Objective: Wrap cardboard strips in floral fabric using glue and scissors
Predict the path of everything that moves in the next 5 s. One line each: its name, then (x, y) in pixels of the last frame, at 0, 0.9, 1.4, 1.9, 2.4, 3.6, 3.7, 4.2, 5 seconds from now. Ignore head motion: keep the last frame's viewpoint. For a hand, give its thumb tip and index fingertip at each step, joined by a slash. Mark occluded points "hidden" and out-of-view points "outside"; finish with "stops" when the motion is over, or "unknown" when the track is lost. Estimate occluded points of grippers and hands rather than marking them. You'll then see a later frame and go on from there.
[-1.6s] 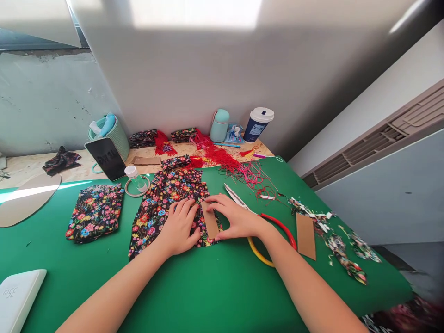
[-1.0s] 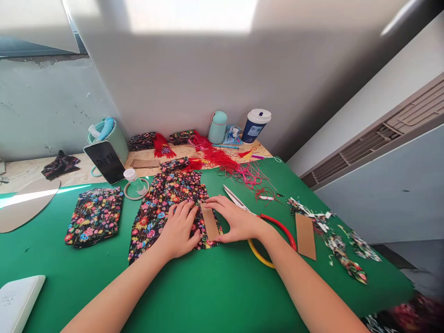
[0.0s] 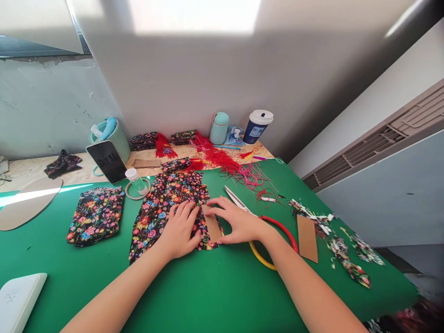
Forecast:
black floral fabric sheet: (170, 204) (171, 207) (172, 209) (172, 210) (173, 210) (177, 209) (179, 208) (191, 204) (223, 203)
red and yellow scissors: (257, 222) (257, 222) (257, 222) (253, 220) (287, 229) (284, 231) stops
left hand: (199, 230)/(201, 209) (210, 245)/(218, 228) (218, 249)/(217, 225) (218, 250)/(217, 224) (219, 247)/(217, 223) (221, 247)/(215, 224) (218, 248)/(214, 227) (216, 237)/(214, 224) (199, 228)/(202, 229)
right hand: (219, 244)/(205, 216) (218, 227)/(204, 215) (223, 215)/(215, 200) (262, 238)/(264, 229) (287, 247)/(299, 248) (206, 195)/(187, 188) (212, 195)/(192, 188) (224, 204)/(206, 191) (230, 218)/(237, 211)

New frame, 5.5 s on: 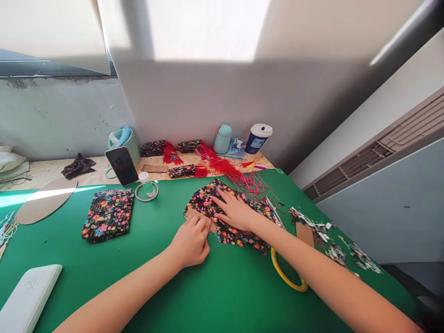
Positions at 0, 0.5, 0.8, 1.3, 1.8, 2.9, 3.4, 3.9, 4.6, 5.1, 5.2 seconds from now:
black floral fabric sheet: (228, 214) (226, 207) (234, 218) (234, 228) (235, 231) (233, 237) (233, 233) (231, 237) (230, 239) stops
small cardboard strip: (201, 217) (199, 213) (197, 211) (195, 207) stops
left hand: (206, 241)/(212, 223) (192, 229)/(206, 219) (191, 226)/(204, 219) (191, 226)/(203, 220) (193, 226)/(203, 219) (210, 236)/(205, 220) (205, 233)/(205, 219) (216, 251)/(206, 218) (208, 256)/(206, 215) (213, 243)/(206, 215) (208, 233)/(205, 217)
right hand: (216, 214)/(211, 197) (222, 234)/(218, 217) (238, 265)/(229, 247) (220, 275)/(209, 258) (208, 242)/(212, 228) (231, 236)/(217, 228) (229, 274)/(212, 255) (230, 250)/(220, 235) (239, 249)/(224, 238) (231, 236)/(222, 227) (224, 224)/(213, 217)

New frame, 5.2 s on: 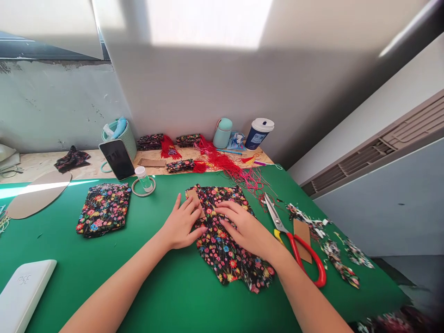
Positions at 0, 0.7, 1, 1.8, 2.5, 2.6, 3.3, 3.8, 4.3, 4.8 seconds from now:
left hand: (206, 228)/(204, 212) (188, 211)/(196, 201) (187, 212)/(196, 206) (187, 212)/(194, 208) (188, 218)/(198, 214) (189, 219)/(199, 216) (191, 217)/(196, 202) (193, 212)/(193, 196) (193, 220)/(200, 216) (192, 226)/(199, 220)
right hand: (222, 220)/(211, 212) (202, 202)/(191, 195) (198, 206)/(192, 192) stops

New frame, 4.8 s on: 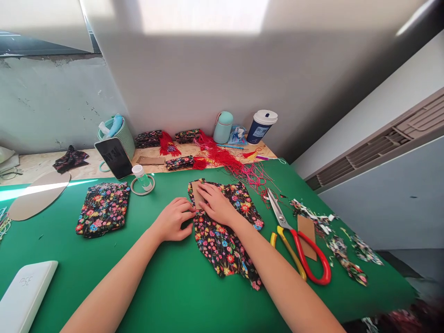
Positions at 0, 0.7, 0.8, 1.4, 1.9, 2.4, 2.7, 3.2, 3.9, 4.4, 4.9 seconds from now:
black floral fabric sheet: (228, 234) (227, 233) (227, 234) (228, 233) (228, 234) (228, 231) (232, 232) (228, 225) (222, 214) stops
small cardboard strip: (198, 196) (198, 195) (197, 195) (196, 196) (196, 196) (197, 196) (196, 196) (194, 196) (185, 210) stops
left hand: (192, 225)/(199, 219) (194, 217)/(199, 200) (195, 217)/(200, 200) (194, 215)/(198, 201) (194, 217)/(200, 200) (196, 217)/(201, 201) (201, 222)/(201, 202) (204, 221)/(199, 198) (211, 232)/(190, 211) (194, 236)/(191, 212) (188, 222)/(194, 216)
right hand: (200, 202)/(195, 190) (200, 201)/(194, 191) (201, 200)/(195, 190) (205, 199)/(196, 190) (205, 199)/(197, 190) (242, 199)/(240, 188) (285, 237)/(292, 230) (210, 200)/(215, 183) (218, 201)/(211, 186) (280, 238)/(296, 235) unknown

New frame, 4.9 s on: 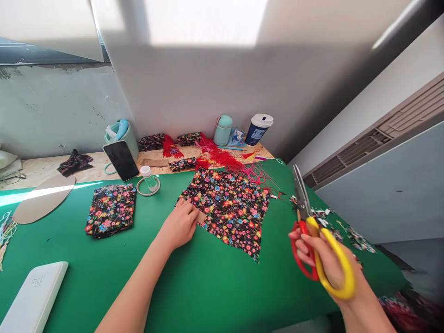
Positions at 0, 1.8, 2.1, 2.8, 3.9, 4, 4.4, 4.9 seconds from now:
black floral fabric sheet: (227, 209) (220, 206) (220, 208) (219, 207) (219, 206) (219, 206) (216, 208) (239, 228)
small cardboard strip: (192, 211) (189, 225) (188, 226) (188, 225) (187, 225) (187, 225) (188, 226) (197, 203)
red and yellow scissors: hidden (241, 274) (232, 277) (224, 266) (260, 265) (267, 265) (229, 189) (261, 219)
left hand: (195, 220)/(201, 214) (190, 230)/(195, 224) (191, 230)/(195, 225) (191, 231)/(194, 224) (189, 236)/(193, 221) (190, 237)/(191, 223) (192, 238)/(192, 222) (199, 222)/(203, 205)

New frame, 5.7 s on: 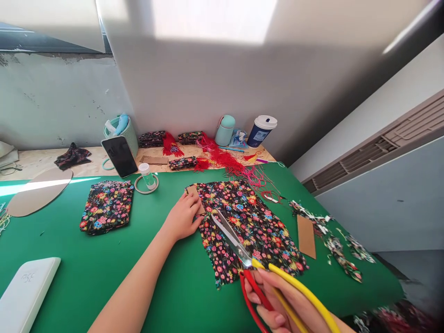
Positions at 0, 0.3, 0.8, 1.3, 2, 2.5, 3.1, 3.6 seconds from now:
red and yellow scissors: (249, 264) (243, 258) (238, 250) (235, 246) (233, 242) (230, 245) stops
right hand: (249, 266)/(253, 296) (242, 258)/(246, 288) (240, 251)/(241, 275) (236, 244)/(238, 269) (240, 248)/(237, 265) (231, 250)/(229, 267) (229, 252)/(227, 270) (234, 252)/(228, 267)

